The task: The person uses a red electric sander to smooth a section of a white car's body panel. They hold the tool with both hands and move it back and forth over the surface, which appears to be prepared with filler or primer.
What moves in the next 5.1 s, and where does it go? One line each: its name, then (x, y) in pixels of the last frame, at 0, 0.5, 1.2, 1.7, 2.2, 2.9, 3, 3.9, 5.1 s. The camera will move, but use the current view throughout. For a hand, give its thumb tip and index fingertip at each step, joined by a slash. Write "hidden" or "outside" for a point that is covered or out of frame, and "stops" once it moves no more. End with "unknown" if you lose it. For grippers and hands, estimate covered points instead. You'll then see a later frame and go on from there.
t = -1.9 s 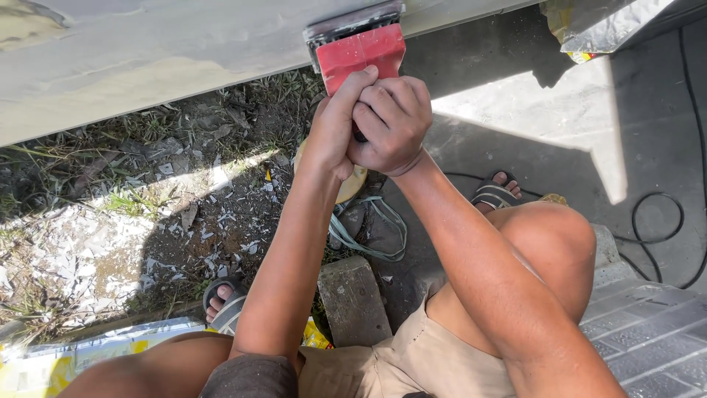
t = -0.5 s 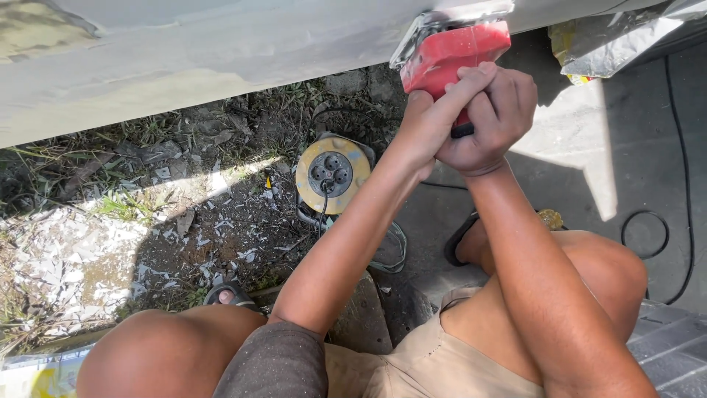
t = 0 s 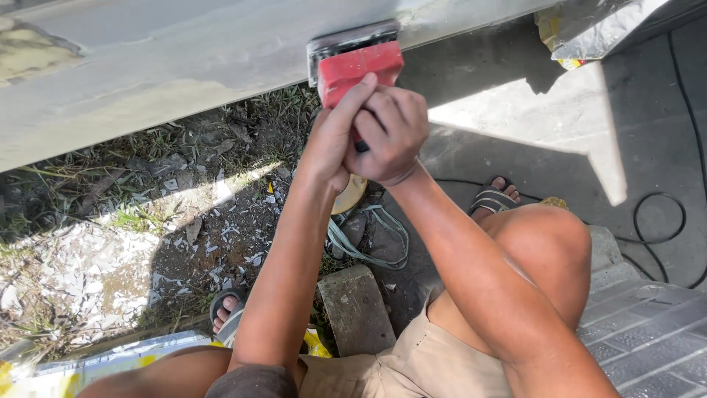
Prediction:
red electric sander: (359, 73) (392, 64) (380, 70) (449, 46) (439, 63) (358, 76) (347, 85) (462, 48) (544, 37)
left hand: (376, 79)/(384, 93) (399, 63)/(408, 82) (395, 68)/(394, 90) (445, 58)/(469, 53) (444, 135)/(431, 83) (361, 153)/(337, 106) (352, 164)/(326, 117) (452, 127)/(419, 89) (391, 187)/(380, 149)
right hand: (350, 113)/(353, 108) (388, 100)/(384, 101) (372, 108)/(374, 105) (438, 78)/(446, 63) (489, 68)/(465, 90) (416, 76)/(402, 87) (411, 92)/(393, 101) (532, 70)/(508, 75) (616, 37)/(591, 64)

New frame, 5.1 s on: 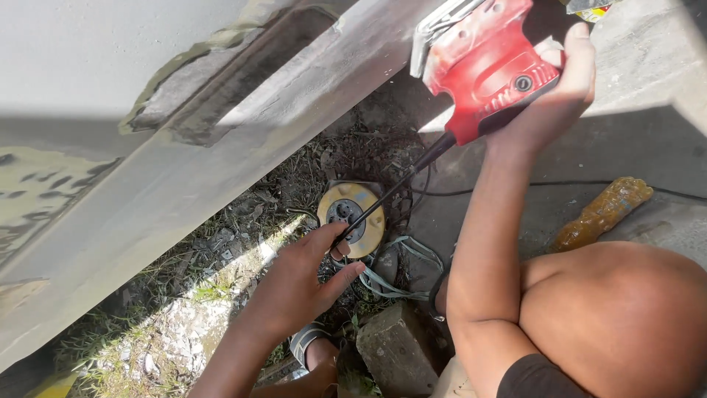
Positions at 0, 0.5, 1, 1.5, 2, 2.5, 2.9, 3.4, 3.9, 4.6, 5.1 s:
red electric sander: (486, 61) (324, 164) (294, 188) (346, 149) (468, 75) (435, 100) (377, 137) (389, 133) (376, 143) (390, 129) (392, 121)
left hand: (360, 271)/(347, 227) (333, 265)/(318, 250) (312, 265)/(283, 278) (349, 243)/(331, 241) (368, 241)/(361, 223) (365, 257)/(354, 236) (338, 280)/(315, 289) (350, 262)/(333, 260) (337, 279)/(319, 268) (347, 261)/(333, 253) (332, 260)/(317, 211)
right hand: (578, 33)/(559, 73) (375, 171)/(373, 190) (336, 199)/(335, 212) (406, 150)/(398, 175) (554, 61)/(538, 96) (508, 107)/(483, 86) (432, 133)/(411, 141) (451, 128)/(427, 137) (426, 153)/(419, 159) (444, 126)/(439, 146) (450, 121)/(444, 139)

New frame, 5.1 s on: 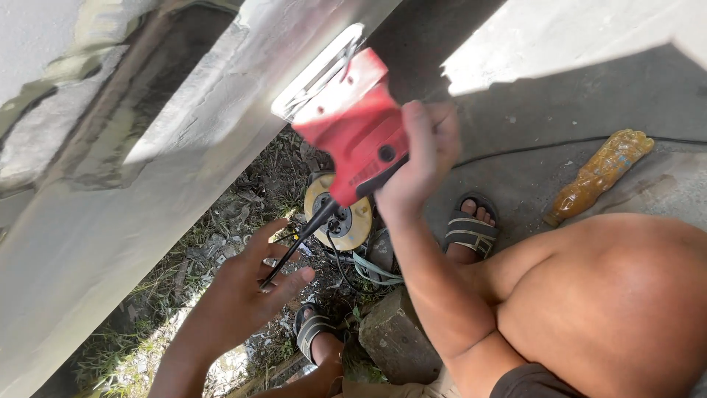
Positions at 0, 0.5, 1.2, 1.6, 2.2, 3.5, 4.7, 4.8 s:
red electric sander: (349, 118) (273, 193) (411, 76) (311, 174) (331, 147) (296, 159) (288, 164) (269, 184)
left hand: (309, 276)/(290, 220) (307, 275)/(291, 266) (332, 275)/(325, 231) (314, 283)/(305, 236) (325, 259)/(321, 228) (323, 251)/(335, 231) (299, 253)/(311, 258) (292, 257)/(291, 267)
right hand: (414, 111)/(412, 129) (324, 193)/(323, 205) (491, 70)/(479, 91) (364, 165)/(344, 167) (391, 137)/(391, 151) (334, 218)/(333, 189) (315, 219)/(326, 196) (286, 246)/(299, 225)

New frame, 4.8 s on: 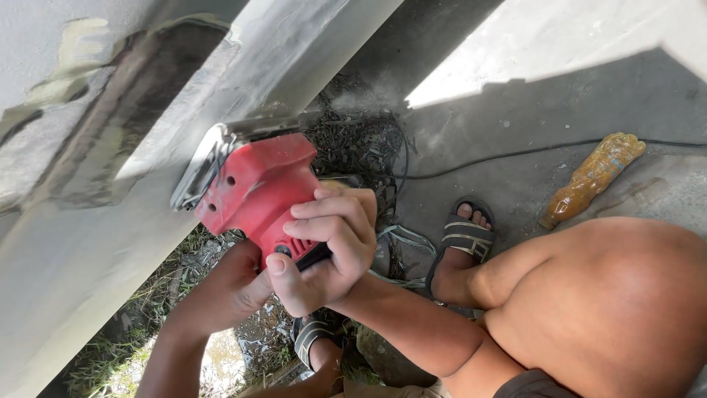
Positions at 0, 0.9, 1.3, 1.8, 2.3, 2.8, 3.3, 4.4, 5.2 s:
red electric sander: (260, 192) (277, 182) (340, 128) (209, 260) (246, 220) (223, 229) (209, 252) (260, 195) (256, 202)
left hand: (284, 265)/(285, 275) (310, 237)/(307, 252) (311, 274)/(312, 244) (263, 340)/(257, 313) (278, 293)/(272, 269) (270, 285)/(262, 272) (267, 302)/(237, 293) (312, 255)/(267, 248) (312, 257)/(267, 252)
right hand: (277, 258)/(290, 235) (307, 219)/(307, 219) (417, 138)/(402, 145) (214, 360)/(222, 319) (292, 269)/(305, 247) (246, 297)/(256, 257) (244, 302)/(246, 272) (325, 217)/(313, 206) (316, 229)/(306, 213)

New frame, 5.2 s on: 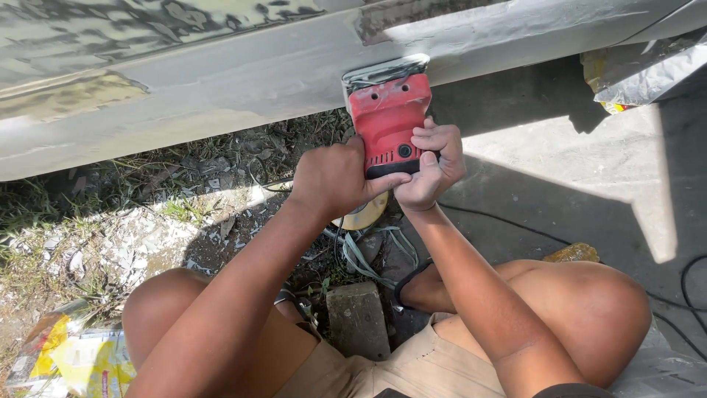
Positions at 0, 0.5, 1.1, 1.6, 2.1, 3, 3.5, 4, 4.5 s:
red electric sander: (390, 117) (445, 97) (498, 85) (470, 98) (391, 120) (392, 118) (419, 104) (417, 115) (394, 107)
left hand: (407, 176)/(356, 163) (463, 164)/(407, 150) (515, 154)/(458, 147) (485, 162)/(432, 151) (401, 181)/(357, 164) (403, 180)/(356, 164) (431, 174)/(379, 160) (427, 175)/(385, 159) (406, 173)/(357, 158)
right hand: (426, 156)/(412, 147) (488, 150)/(477, 123) (563, 138)/(535, 112) (521, 148)/(500, 121) (417, 166)/(408, 142) (427, 162)/(411, 139) (461, 157)/(444, 131) (445, 154)/(439, 137) (431, 151)/(418, 139)

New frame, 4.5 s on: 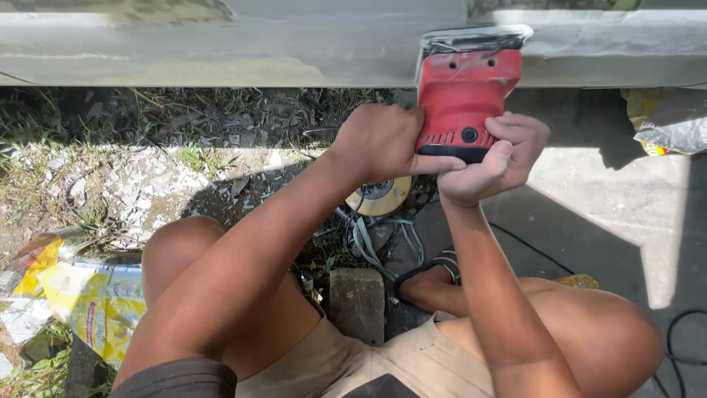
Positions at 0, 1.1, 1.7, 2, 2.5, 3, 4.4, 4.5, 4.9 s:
red electric sander: (466, 95) (444, 94) (408, 112) (442, 94) (464, 94) (454, 100) (506, 108) (530, 110) (569, 97)
left hand: (459, 166)/(406, 141) (435, 167)/(380, 141) (402, 172)/(359, 150) (437, 167)/(379, 142) (460, 165)/(400, 146) (446, 163)/(393, 147) (500, 169)/(445, 158) (527, 166)/(468, 162) (568, 171)/(491, 155)
right hand: (501, 147)/(484, 133) (471, 135)/(461, 133) (405, 160)/(420, 149) (444, 166)/(458, 139) (477, 142)/(483, 138) (468, 140)/(470, 136) (519, 159)/(520, 137) (544, 158)/(548, 137) (603, 151)/(591, 130)

